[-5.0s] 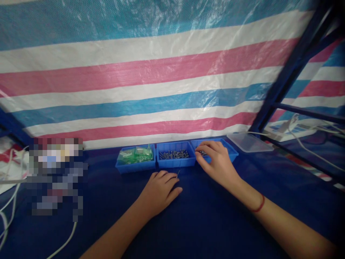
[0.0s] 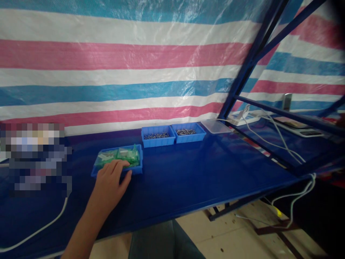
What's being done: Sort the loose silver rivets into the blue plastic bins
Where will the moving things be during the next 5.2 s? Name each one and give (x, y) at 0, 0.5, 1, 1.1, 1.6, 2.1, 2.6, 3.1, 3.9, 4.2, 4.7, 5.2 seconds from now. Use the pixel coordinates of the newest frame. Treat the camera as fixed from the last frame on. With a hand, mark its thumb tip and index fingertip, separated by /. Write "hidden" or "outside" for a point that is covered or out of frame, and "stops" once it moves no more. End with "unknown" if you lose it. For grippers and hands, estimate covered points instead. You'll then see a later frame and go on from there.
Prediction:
blue plastic bin: (119, 161) (118, 161) (125, 165) (124, 165) (147, 163) (167, 155) (179, 153) (188, 134) (114, 147) (120, 142) (122, 139) (121, 140)
bunch of green plastic packets: (120, 157) (119, 157) (125, 161) (124, 162) (144, 158) (148, 154) (157, 167) (174, 171) (167, 174) (168, 172) (168, 171) (166, 166)
left hand: (130, 171)/(129, 166) (130, 171)/(129, 166) (126, 175)/(127, 162) (119, 167)/(116, 154) (131, 165)/(130, 153) (152, 152)/(151, 147) (152, 164)/(147, 162) (167, 166)/(159, 152) (109, 161)/(114, 156) (112, 151)/(118, 148) (121, 146)/(125, 140) (168, 176)/(167, 153)

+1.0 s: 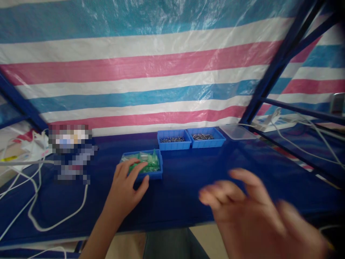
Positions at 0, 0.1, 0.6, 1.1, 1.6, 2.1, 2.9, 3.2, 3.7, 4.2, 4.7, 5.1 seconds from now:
blue plastic bin: (143, 165) (142, 165) (164, 165) (184, 158) (196, 157) (207, 138) (133, 147) (138, 143) (140, 141) stops
bunch of green plastic packets: (143, 161) (142, 162) (161, 159) (165, 156) (174, 170) (191, 175) (183, 177) (184, 176) (185, 174) (183, 168) stops
left hand: (144, 174)/(145, 162) (138, 166)/(135, 153) (149, 166)/(148, 154) (168, 155)/(167, 149) (169, 166)/(163, 164) (183, 170)/(175, 154) (129, 160)/(133, 156) (131, 150)/(136, 149) (139, 147)/(142, 141) (184, 180)/(183, 157) (167, 160)/(169, 159) (158, 166)/(175, 160)
right hand: (195, 195)/(186, 168) (180, 176)/(175, 165) (168, 176)/(174, 148) (179, 167)/(182, 138) (190, 172)/(181, 142) (204, 158)/(198, 127) (195, 196)/(183, 158) (199, 194)/(189, 157) (202, 195)/(192, 160) (187, 179)/(182, 159) (205, 153)/(205, 148) (203, 154)/(204, 146)

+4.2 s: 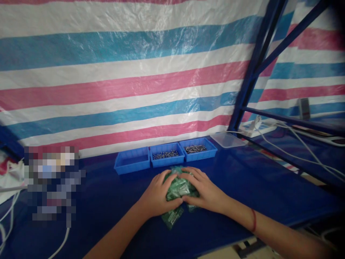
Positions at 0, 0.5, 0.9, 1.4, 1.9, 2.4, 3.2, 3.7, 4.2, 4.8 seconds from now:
blue plastic bin: (167, 155) (167, 155) (167, 155) (166, 156) (192, 158) (193, 170) (182, 173) (190, 168) (171, 133) (163, 153)
batch of silver rivets: (165, 154) (165, 154) (165, 154) (172, 161) (180, 168) (188, 177) (182, 182) (179, 186) (177, 182) (177, 182)
left hand: (182, 202)/(179, 175) (163, 181)/(165, 179) (154, 189)/(171, 179) (178, 207)/(181, 183) (178, 198)/(177, 194) (178, 200)/(175, 197) (180, 199)/(182, 186) (181, 201)/(182, 186) (179, 197)/(176, 176) (141, 165)/(140, 159)
right hand: (186, 201)/(179, 178) (201, 169)/(200, 163) (199, 170)/(199, 161) (177, 155)/(176, 154) (210, 150)/(208, 152) (200, 168)/(207, 174) (165, 181)/(173, 177) (173, 175)/(182, 172) (187, 134)/(187, 135) (175, 156)/(175, 155)

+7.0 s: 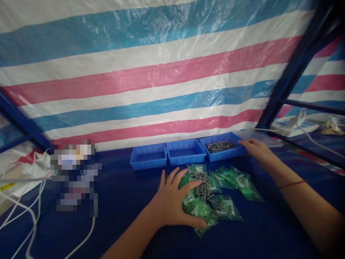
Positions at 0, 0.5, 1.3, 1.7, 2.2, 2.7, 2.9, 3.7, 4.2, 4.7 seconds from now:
blue plastic bin: (223, 146) (244, 143) (185, 163) (188, 160) (198, 157) (199, 152) (202, 151) (220, 135) (225, 139) (218, 144)
batch of silver rivets: (220, 146) (244, 144) (186, 169) (186, 174) (190, 172) (190, 173) (196, 175) stops
left hand: (204, 231)/(201, 182) (203, 227)/(190, 169) (203, 216)/(193, 173) (202, 207)/(188, 169) (199, 201)/(189, 171) (197, 197)/(195, 175) (197, 197)/(200, 178) (189, 183)/(189, 167) (186, 181)/(188, 168) (185, 185)/(187, 171)
right hand: (238, 140)/(242, 147) (273, 127)/(281, 131) (188, 147)/(192, 147) (192, 145)/(194, 144) (198, 143)/(200, 143) (201, 143)/(198, 143) (203, 141)/(200, 140) (226, 128)/(217, 128) (246, 129)/(248, 131) (236, 142)/(238, 145)

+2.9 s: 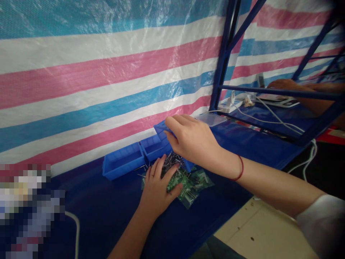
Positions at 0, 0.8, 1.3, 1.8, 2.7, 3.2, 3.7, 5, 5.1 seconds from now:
blue plastic bin: (172, 140) (183, 122) (190, 127) (186, 132) stops
batch of silver rivets: (171, 164) (171, 164) (171, 164) (171, 164) (175, 172) (173, 166) (179, 173) stops
small green plastic packet: hidden hidden (198, 152) (198, 152) hidden hidden (193, 154) (176, 149) (170, 158)
left hand: (179, 184)/(178, 166) (170, 174)/(167, 159) (166, 173)/(165, 160) (167, 178)/(165, 164) (181, 192)/(170, 165) (161, 171)/(161, 162) (185, 199)/(172, 165) (162, 170)/(162, 157) (162, 171)/(159, 156)
right hand: (172, 131)/(170, 131) (186, 114)/(180, 116) (203, 115)/(205, 116) (199, 126)/(201, 129) (197, 196)/(169, 165) (178, 160)/(174, 162) (194, 169)/(181, 153) (178, 150)/(189, 153) (174, 160)/(185, 162)

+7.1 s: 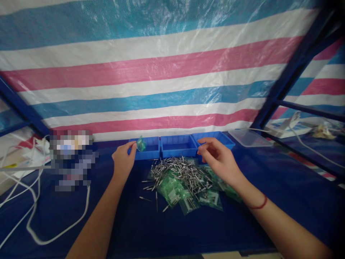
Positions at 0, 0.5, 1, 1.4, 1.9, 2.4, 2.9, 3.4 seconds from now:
small green plastic packet: (233, 192) (239, 187) (255, 176) (174, 157) (173, 158) (174, 156) (173, 157) (142, 146)
left hand: (135, 145)/(135, 142) (140, 148)/(142, 145) (161, 161)/(166, 158) (168, 165)/(170, 162) (165, 161)/(168, 159) (166, 159)/(167, 161) (166, 160)/(166, 158) (140, 149)/(140, 148)
right hand: (200, 149)/(197, 143) (226, 188)/(230, 170) (248, 184)/(249, 167) (175, 172)/(171, 150) (181, 155)/(181, 156) (184, 153)/(185, 158) (182, 156)/(183, 152) (184, 160)/(182, 159)

